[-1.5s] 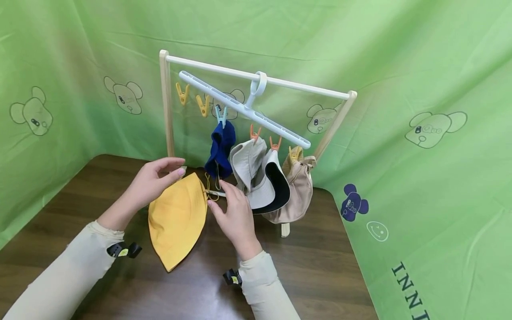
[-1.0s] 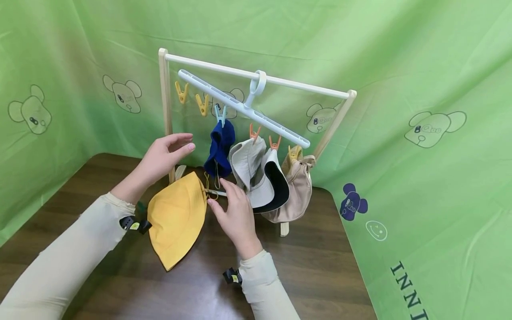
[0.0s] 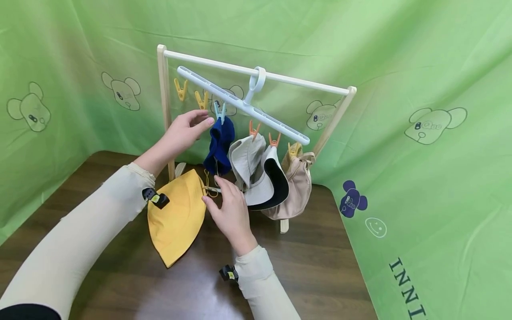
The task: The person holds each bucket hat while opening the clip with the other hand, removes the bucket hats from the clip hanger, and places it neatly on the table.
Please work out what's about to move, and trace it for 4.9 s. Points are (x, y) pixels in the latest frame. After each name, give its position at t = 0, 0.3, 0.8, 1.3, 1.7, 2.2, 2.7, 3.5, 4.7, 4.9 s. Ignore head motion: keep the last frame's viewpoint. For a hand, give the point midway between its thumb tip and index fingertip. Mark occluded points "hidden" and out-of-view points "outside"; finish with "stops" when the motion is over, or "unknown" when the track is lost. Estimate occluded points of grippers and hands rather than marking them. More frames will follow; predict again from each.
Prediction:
blue bucket hat: (220, 146) (220, 146) (220, 146) (220, 146) (220, 146) (220, 146) (220, 146) (215, 149) (213, 156) (214, 156)
left hand: (225, 115) (229, 111) (233, 107) (239, 107) (239, 110) (241, 109) (239, 111) (240, 113) (239, 117) (238, 118)
right hand: (223, 186) (225, 180) (224, 173) (226, 171) (228, 169) (227, 166) (226, 163) (225, 154) (235, 158) (236, 159)

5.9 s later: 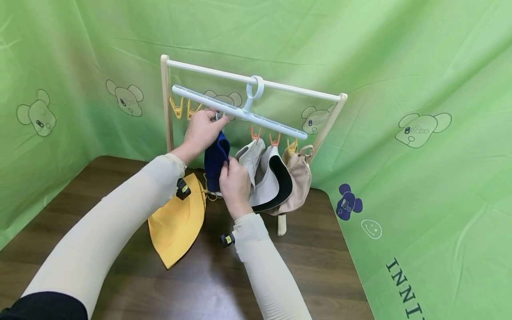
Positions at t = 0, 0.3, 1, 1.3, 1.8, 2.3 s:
blue bucket hat: (216, 160) (217, 161) (219, 163) (221, 165) (227, 165) (229, 166)
right hand: (238, 161) (240, 162) (244, 165) (247, 167) (253, 168) (256, 169)

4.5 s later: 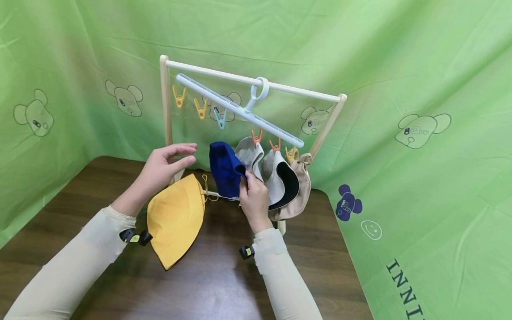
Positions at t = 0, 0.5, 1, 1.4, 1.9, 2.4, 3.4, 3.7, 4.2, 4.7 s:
blue bucket hat: (226, 168) (225, 168) (223, 168) (218, 169) (208, 178) (203, 193) (201, 208) (201, 212) (202, 216) (202, 218)
left hand: (210, 155) (201, 176) (196, 188) (193, 187) (190, 188) (187, 186) (187, 187) (188, 188) (189, 190) (189, 192)
right hand: (256, 174) (255, 174) (255, 175) (249, 176) (242, 186) (235, 199) (232, 218) (231, 223) (231, 228) (232, 233)

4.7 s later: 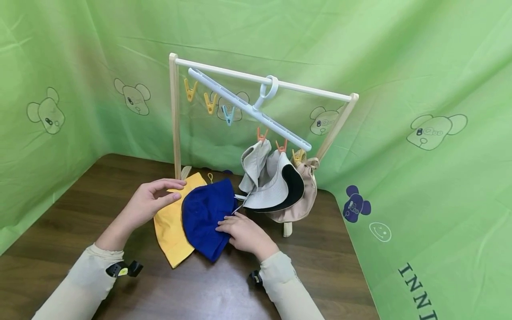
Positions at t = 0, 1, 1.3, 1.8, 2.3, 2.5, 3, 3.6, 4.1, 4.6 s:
left hand: (195, 192) (199, 196) (198, 196) (201, 198) (202, 198) (205, 199) (227, 180) (256, 149) (271, 138) (273, 130)
right hand: (237, 234) (241, 229) (248, 214) (262, 200) (267, 192) (268, 191) (267, 189) stops

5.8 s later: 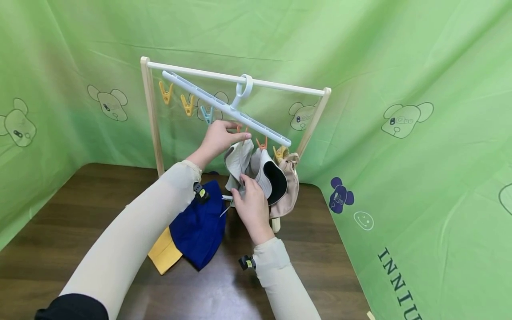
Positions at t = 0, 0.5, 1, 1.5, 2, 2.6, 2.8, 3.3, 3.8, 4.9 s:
light grey bucket hat: (239, 164) (239, 164) (238, 164) (235, 166) (233, 168) (234, 169) (234, 170) (235, 170) stops
right hand: (250, 181) (249, 177) (252, 175) (252, 177) (255, 179) (257, 179) (257, 179) (259, 181) (259, 181) (262, 184)

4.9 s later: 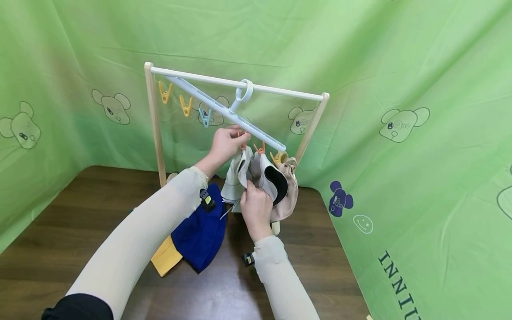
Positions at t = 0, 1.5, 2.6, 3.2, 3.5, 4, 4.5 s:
right hand: (261, 186) (267, 191) stops

